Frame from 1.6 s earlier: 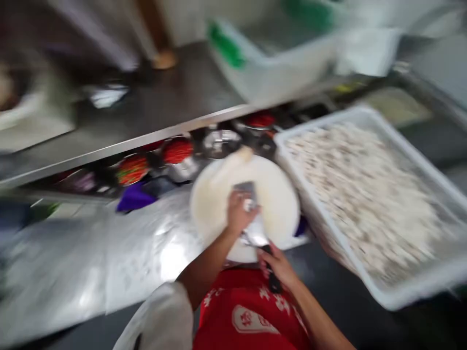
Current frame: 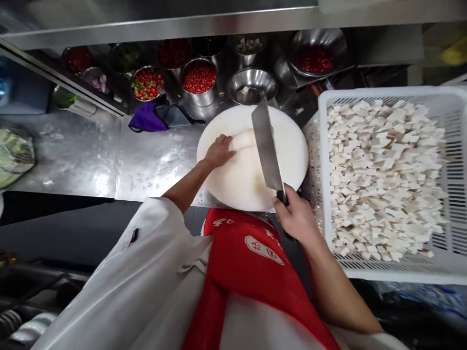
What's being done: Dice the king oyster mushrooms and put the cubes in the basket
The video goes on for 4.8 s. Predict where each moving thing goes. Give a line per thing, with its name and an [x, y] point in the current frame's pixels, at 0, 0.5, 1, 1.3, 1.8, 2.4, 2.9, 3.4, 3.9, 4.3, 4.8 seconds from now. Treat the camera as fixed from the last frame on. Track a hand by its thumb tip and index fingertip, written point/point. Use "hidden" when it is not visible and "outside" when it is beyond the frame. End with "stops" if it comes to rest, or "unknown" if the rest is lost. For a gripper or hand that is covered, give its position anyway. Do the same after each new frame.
steel cleaver with black handle: [269, 153] [238, 135] [248, 167] [248, 184] [233, 171] [256, 174] [249, 181] [251, 177] [240, 174] [273, 156] [274, 179]
white mushroom stem chunk: hidden [234, 150] [225, 176] [226, 176] [230, 178] [234, 172] [236, 175] [238, 173] [233, 173] [241, 168] [231, 180]
left hand: [235, 151]/[233, 138] [234, 158]/[232, 146] [228, 192]/[232, 183] [236, 193]/[233, 183] [234, 192]/[235, 184] [233, 183]/[238, 178] [234, 180]/[236, 177] [235, 179]/[236, 178] [233, 179]/[232, 175] [238, 173]/[243, 164] [225, 181]/[237, 176]
right hand: [275, 200]/[275, 190] [247, 168]/[249, 162] [266, 196]/[264, 194] [276, 214]/[271, 211] [249, 198]/[251, 199] [271, 208]/[270, 203] [271, 206]/[268, 205] [276, 200]/[276, 203] [256, 190]/[254, 189] [281, 202]/[277, 197] [284, 220]/[281, 214]

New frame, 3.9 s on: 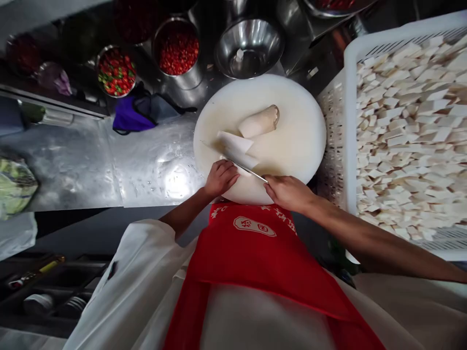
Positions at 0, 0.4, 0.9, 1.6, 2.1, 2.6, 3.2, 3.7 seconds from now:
steel cleaver with black handle: [246, 168] [285, 148] [286, 172] [258, 184] [250, 187] [232, 175] [230, 168] [236, 191]
white mushroom stem chunk: [237, 168] [246, 161] [237, 176] [232, 179] [235, 180] [233, 178] [231, 176] [238, 170]
left hand: [238, 175]/[237, 170] [243, 168]/[248, 156] [230, 178]/[242, 170] [226, 184]/[223, 171] [233, 187]/[232, 180] [232, 187]/[231, 182] [232, 185]/[233, 179] [232, 173]/[233, 170]
right hand: [266, 186]/[264, 183] [299, 202]/[292, 193] [301, 219]/[297, 210] [284, 211]/[277, 202] [278, 218]/[273, 211] [257, 206]/[256, 202] [251, 200]/[249, 191] [255, 215]/[242, 197]

